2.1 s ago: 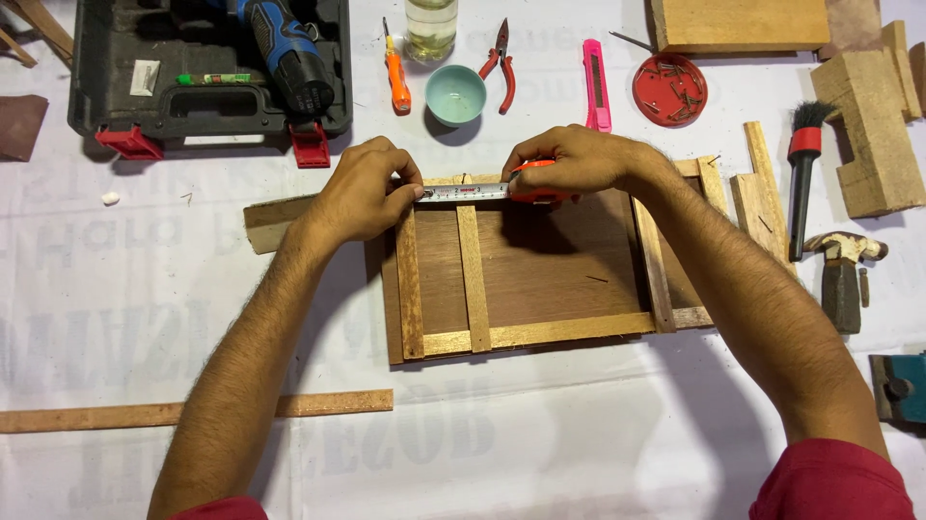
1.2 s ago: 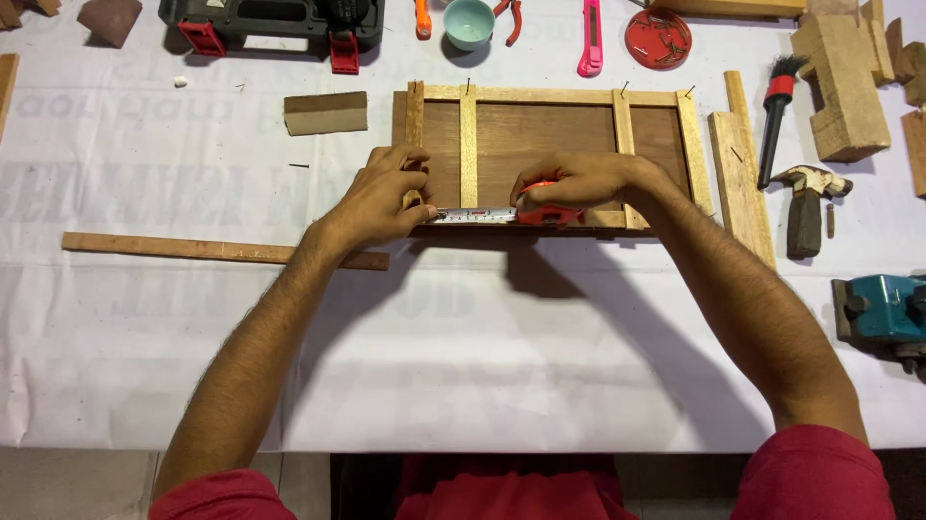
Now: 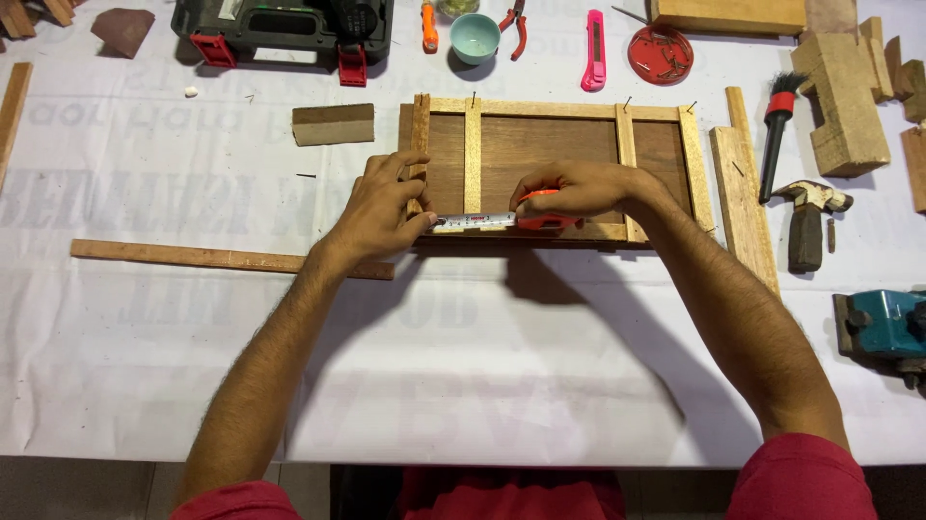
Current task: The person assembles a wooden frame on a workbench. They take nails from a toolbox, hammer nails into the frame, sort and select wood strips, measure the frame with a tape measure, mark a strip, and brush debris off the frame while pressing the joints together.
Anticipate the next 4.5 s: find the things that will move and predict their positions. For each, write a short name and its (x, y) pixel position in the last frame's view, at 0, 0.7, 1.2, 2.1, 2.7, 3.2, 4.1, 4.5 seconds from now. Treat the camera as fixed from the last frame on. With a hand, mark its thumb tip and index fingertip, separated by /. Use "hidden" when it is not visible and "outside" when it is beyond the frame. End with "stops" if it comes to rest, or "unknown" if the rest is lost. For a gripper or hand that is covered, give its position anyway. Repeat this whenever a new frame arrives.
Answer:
orange tape measure: (544, 211) (341, 152) (296, 86) (229, 175) (222, 172) (210, 167) (211, 168) (236, 163)
left hand: (431, 221)/(420, 213) (334, 155)/(316, 144) (298, 84)/(300, 79) (236, 178)/(232, 169) (232, 182)/(220, 167) (255, 204)/(217, 161) (254, 189)/(229, 169) (291, 191)/(278, 182)
right hand: (523, 211)/(519, 217) (361, 172)/(361, 138) (302, 129)/(304, 53) (256, 215)/(231, 160) (278, 158)/(265, 115) (267, 183)/(264, 148) (304, 144)/(310, 123) (335, 191)/(341, 178)

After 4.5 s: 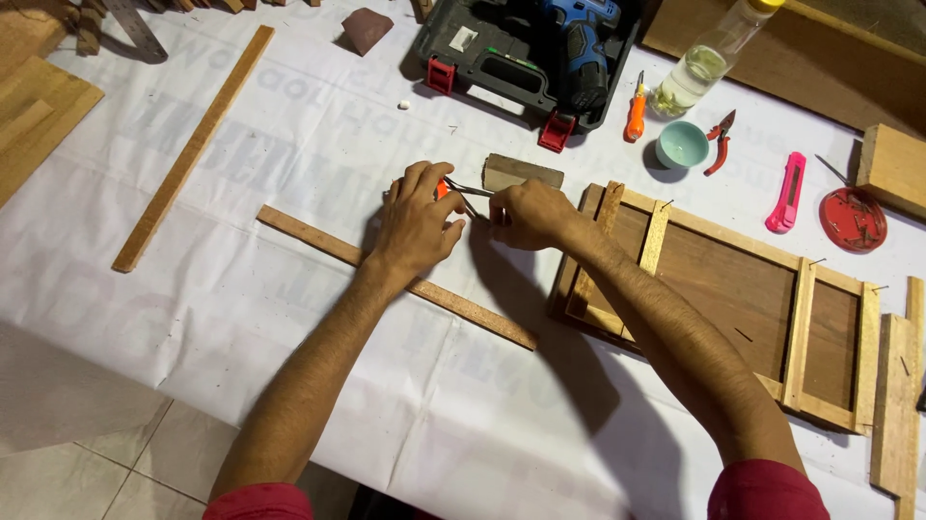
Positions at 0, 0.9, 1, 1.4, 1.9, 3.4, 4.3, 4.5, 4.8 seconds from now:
orange tape measure: (438, 192) (402, 184) (396, 185) (383, 195) stops
claw hammer with dark handle: outside outside outside outside outside outside outside outside (892, 328)
left hand: (461, 226)/(455, 214) (433, 210)/(420, 179) (421, 212)/(405, 182) (379, 235)/(353, 188) (487, 210)/(480, 170) outside outside outside (853, 332)/(825, 308)
right hand: (495, 236)/(504, 225) (466, 197)/(475, 181) (456, 196)/(462, 181) (399, 229)/(392, 164) (527, 202)/(534, 155) outside outside outside (875, 341)/(908, 323)

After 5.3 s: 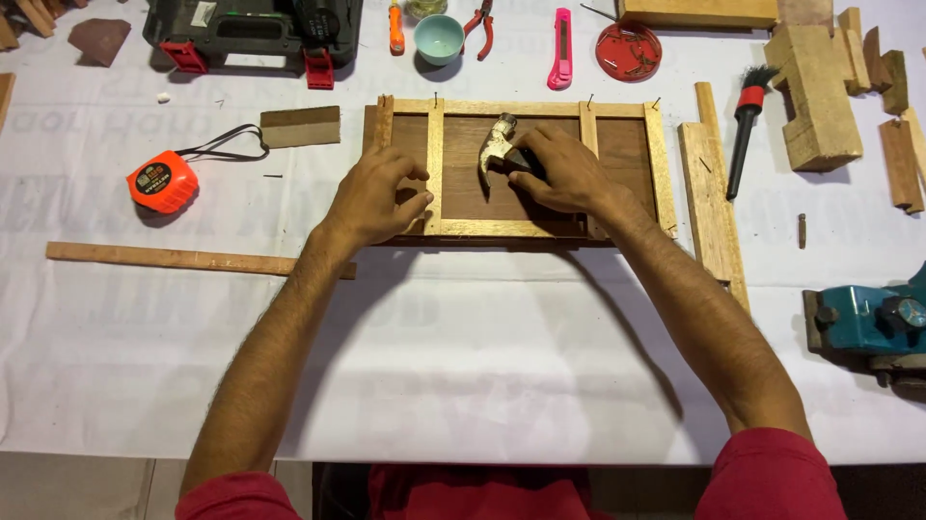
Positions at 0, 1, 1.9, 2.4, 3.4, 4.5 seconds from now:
claw hammer with dark handle: (518, 159) (533, 147) (533, 147) (533, 147) (523, 148) (518, 123)
small dark nail: (543, 189) (543, 189) hidden hidden hidden (431, 212)
left hand: (429, 196)/(419, 183) (491, 186)/(478, 179) (426, 185)/(421, 183) (373, 167)/(369, 167) (409, 189)/(407, 184) (432, 215)/(430, 210)
right hand: (513, 176)/(521, 147) (549, 195)/(558, 190) (459, 222)/(470, 194) (482, 241)/(478, 201) (515, 163)/(519, 131) (518, 97)/(501, 138)

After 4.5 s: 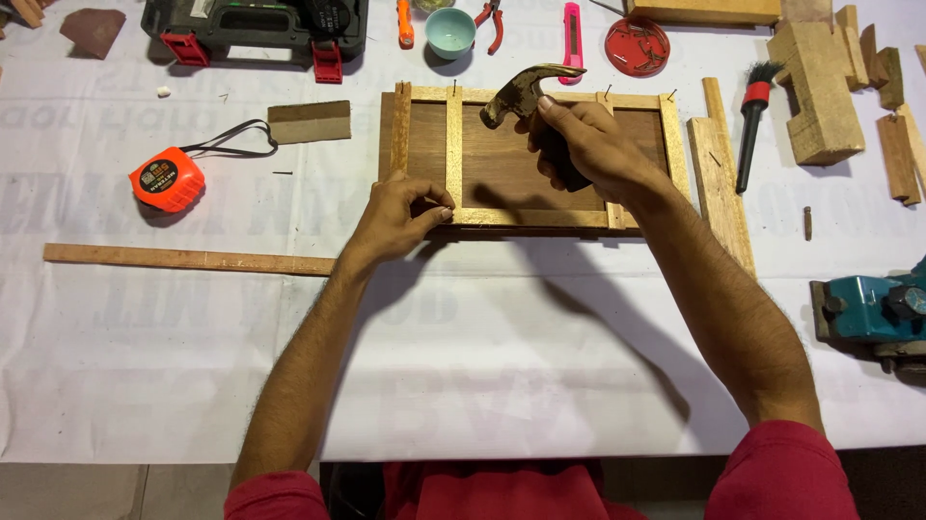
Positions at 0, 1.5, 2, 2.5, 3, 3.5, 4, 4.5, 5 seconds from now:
claw hammer with dark handle: (546, 123) (496, 184) (498, 192) (528, 195) (721, 216) (782, 236) (785, 243) stops
black and red brush: (751, 121) (751, 121) (751, 121) (751, 121) (751, 121) (751, 121) (751, 121) (764, 97) (844, 89)
left hand: (450, 216)/(447, 211) (452, 220)/(444, 214) (452, 220)/(443, 213) (440, 207)/(440, 200) (700, 193)/(703, 179) (755, 242)/(760, 229) (736, 137)/(735, 124) (732, 105)/(765, 83) (796, 110)/(799, 81)
right hand: (548, 97)/(526, 138) (487, 208)/(490, 187) (488, 211)/(497, 196) (524, 214)/(541, 206) (729, 237)/(735, 216) (778, 256)/(802, 234) (763, 148)/(779, 145) (752, 133)/(775, 108) (891, 96)/(850, 81)

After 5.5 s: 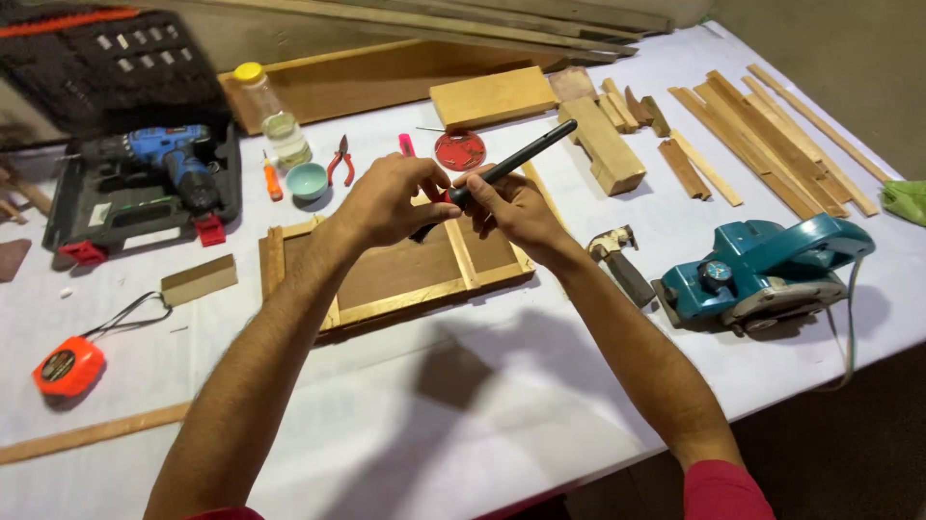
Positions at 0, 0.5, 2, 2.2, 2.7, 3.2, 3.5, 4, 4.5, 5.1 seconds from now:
black and red brush: (492, 173) (356, 228) (345, 227) (343, 231) (338, 183) (359, 172) (410, 199) (547, 209) (561, 173) (556, 184)
left hand: (456, 215)/(442, 192) (312, 278)/(305, 259) (310, 286)/(309, 272) (311, 288)/(308, 275) (309, 235)/(306, 231) (313, 210)/(306, 204) (365, 197)/(360, 192) (515, 190)/(509, 177) (543, 200)/(547, 169) (555, 205)/(554, 186)
right hand: (471, 181)/(454, 189) (335, 242)/(344, 246) (325, 236)/(337, 241) (325, 240)/(336, 246) (320, 193)/(329, 197) (337, 179)/(344, 182) (405, 200)/(388, 190) (548, 208)/(534, 202) (558, 181)/(562, 172) (589, 217)/(605, 197)

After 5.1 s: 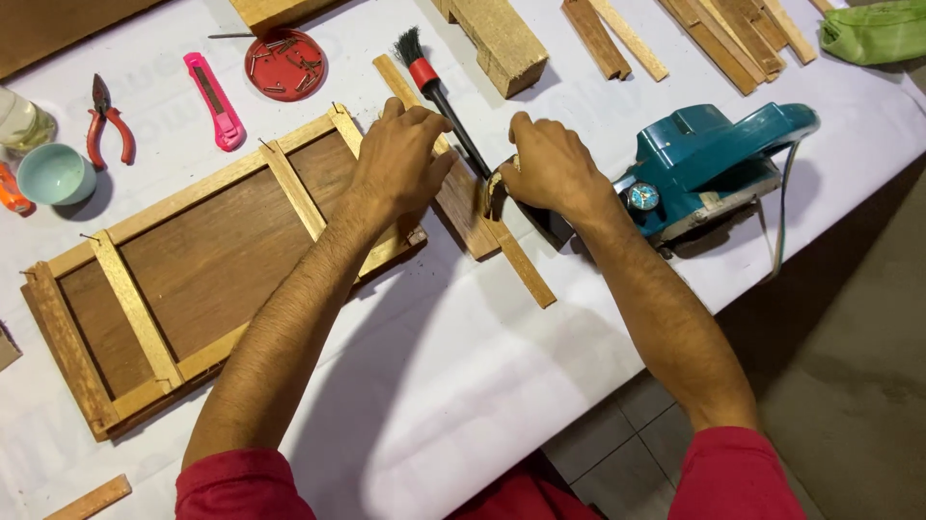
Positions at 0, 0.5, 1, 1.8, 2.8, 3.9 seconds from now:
claw hammer with dark handle: (528, 207) (490, 153) (253, 254) (117, 403) (117, 394) (389, 265)
left hand: (451, 158)/(444, 128) (365, 217)/(349, 187) (156, 342)/(140, 320) (204, 409)/(175, 370) (204, 412)/(175, 375) (337, 277)/(318, 232)
right hand: (499, 164)/(515, 131) (475, 161)/(496, 121) (259, 253)/(245, 209) (128, 429)/(103, 391) (136, 422)/(122, 385) (397, 286)/(392, 251)

